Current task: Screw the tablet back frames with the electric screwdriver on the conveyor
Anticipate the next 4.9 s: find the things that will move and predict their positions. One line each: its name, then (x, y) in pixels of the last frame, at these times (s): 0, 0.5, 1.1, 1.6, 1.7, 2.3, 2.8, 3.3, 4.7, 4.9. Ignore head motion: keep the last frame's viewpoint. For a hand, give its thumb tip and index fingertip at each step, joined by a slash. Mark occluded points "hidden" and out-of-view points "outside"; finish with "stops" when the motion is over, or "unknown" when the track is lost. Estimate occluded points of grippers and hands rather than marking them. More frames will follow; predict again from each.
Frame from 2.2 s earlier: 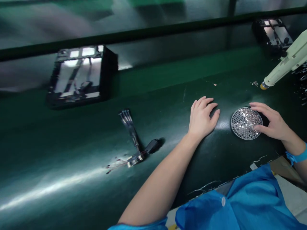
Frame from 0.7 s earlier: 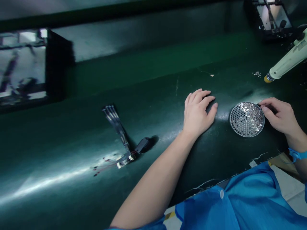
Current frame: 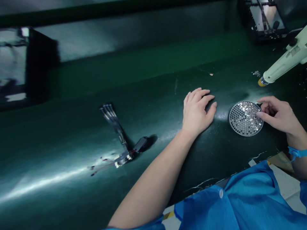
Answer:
right hand: (257, 113)/(257, 104) (256, 118)/(255, 102) (254, 121)/(254, 103) (254, 123)/(253, 104) (253, 123)/(253, 103) (254, 122)/(252, 104) (254, 121)/(252, 106) (255, 123)/(251, 112) (253, 129)/(244, 113) (253, 129)/(245, 115)

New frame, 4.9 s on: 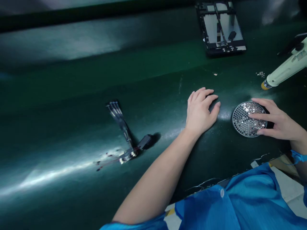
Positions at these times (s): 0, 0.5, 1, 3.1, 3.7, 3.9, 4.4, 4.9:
round perforated screw tray: (249, 119) (249, 119) (250, 120) (263, 98) (268, 97) stops
black and silver tablet frame: (222, 27) (222, 27) (222, 27) (208, 79) (228, 140) (229, 135) (228, 130) (228, 127)
left hand: (218, 103)/(218, 99) (218, 103)/(218, 99) (218, 103)/(218, 99) (181, 66)/(179, 64) (217, 169)/(205, 135) (216, 161)/(210, 132) (220, 149)/(213, 133) (227, 143)/(231, 136)
right hand: (256, 131)/(248, 116) (255, 138)/(248, 111) (251, 137)/(248, 108) (263, 104)/(267, 90) (243, 149)/(243, 130) (245, 145)/(243, 130) stops

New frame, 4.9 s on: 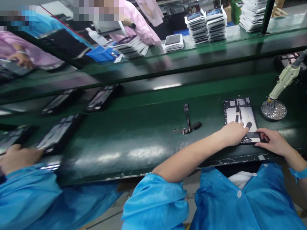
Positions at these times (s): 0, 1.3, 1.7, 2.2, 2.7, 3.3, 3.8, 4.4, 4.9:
pale green electric screwdriver: (286, 79) (286, 79) (286, 79) (286, 79) (286, 79) (286, 79) (286, 79) (286, 78) (278, 85)
black and silver tablet frame: (241, 120) (242, 118) (242, 118) (242, 117) (242, 117) (241, 117) (240, 116) (239, 99) (239, 99)
left hand: (240, 137)/(244, 134) (242, 143)/(244, 139) (242, 143)/(244, 140) (240, 142)/(244, 138) (240, 145)/(245, 141) (240, 145)/(245, 140) (241, 143)/(244, 140) (243, 124)/(245, 122) (243, 123)/(245, 119)
right hand: (256, 143)/(255, 133) (255, 143)/(255, 133) (255, 143)/(255, 133) (255, 143)/(255, 133) (255, 143)/(255, 133) (256, 143)/(255, 133) (261, 134)/(261, 127) (269, 79)/(276, 74) (264, 87)/(269, 84)

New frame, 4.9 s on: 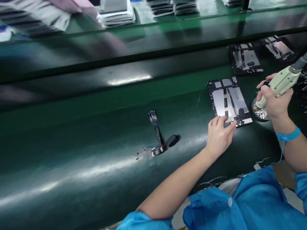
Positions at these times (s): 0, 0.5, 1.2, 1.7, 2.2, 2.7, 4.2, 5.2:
pale green electric screwdriver: (281, 84) (277, 91) (290, 75) (290, 75) (290, 75) (287, 74) (272, 78) (246, 117)
black and silver tablet frame: (230, 102) (230, 102) (230, 103) (227, 122) (227, 122) (228, 121) (227, 105) (227, 105)
left hand: (233, 127)/(235, 122) (230, 130)/(232, 125) (230, 127)/(234, 123) (229, 152)/(233, 142) (232, 149)/(232, 141) (232, 148)/(233, 143) (231, 134)/(234, 131) (233, 131)/(236, 129)
right hand: (261, 86)/(266, 80) (257, 94)/(261, 87) (265, 116)/(269, 109) (245, 140)/(243, 129) (245, 142)/(246, 132) (269, 70)/(272, 67) (257, 81)/(265, 75) (240, 120)/(244, 107)

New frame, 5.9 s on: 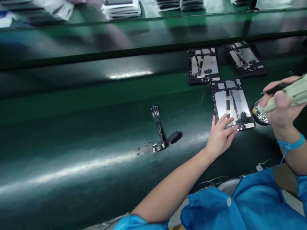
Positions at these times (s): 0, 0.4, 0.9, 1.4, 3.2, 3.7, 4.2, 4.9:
pale green electric screwdriver: (289, 96) (286, 82) (286, 82) (268, 112) hidden hidden (284, 100) (292, 88)
black and silver tablet frame: (232, 105) (232, 105) (232, 105) (232, 105) (96, 73) (89, 78) stops
black and silver tablet frame: (203, 65) (203, 65) (203, 65) (203, 65) (203, 65) (203, 65) (224, 96) (247, 130)
left hand: (235, 132)/(238, 129) (235, 132)/(237, 130) (235, 132)/(238, 129) (239, 135)/(239, 124) (91, 80)/(88, 79) (147, 75)/(145, 78) unknown
right hand: (268, 95)/(276, 88) (268, 81)/(275, 78) (267, 81)/(275, 78) (241, 123)/(248, 109) unknown

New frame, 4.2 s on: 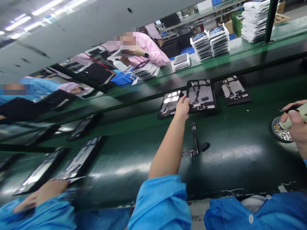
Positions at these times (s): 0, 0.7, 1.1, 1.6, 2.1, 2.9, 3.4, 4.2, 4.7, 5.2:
pale green electric screwdriver: (298, 115) outside outside outside (301, 104) (293, 103) (293, 103) (276, 125) (286, 120) (294, 101)
black and silver tablet frame: (237, 113) (259, 140) (258, 138) (259, 138) (254, 127) (249, 121) stops
right hand: (286, 111)/(292, 106) (288, 105)/(293, 100) (287, 106)/(292, 101) (286, 106)/(291, 101) (281, 107)/(285, 102) (276, 106)/(281, 101) (277, 106)/(282, 100) (260, 130)/(263, 120) (271, 118)/(276, 111) (276, 103)/(285, 98)

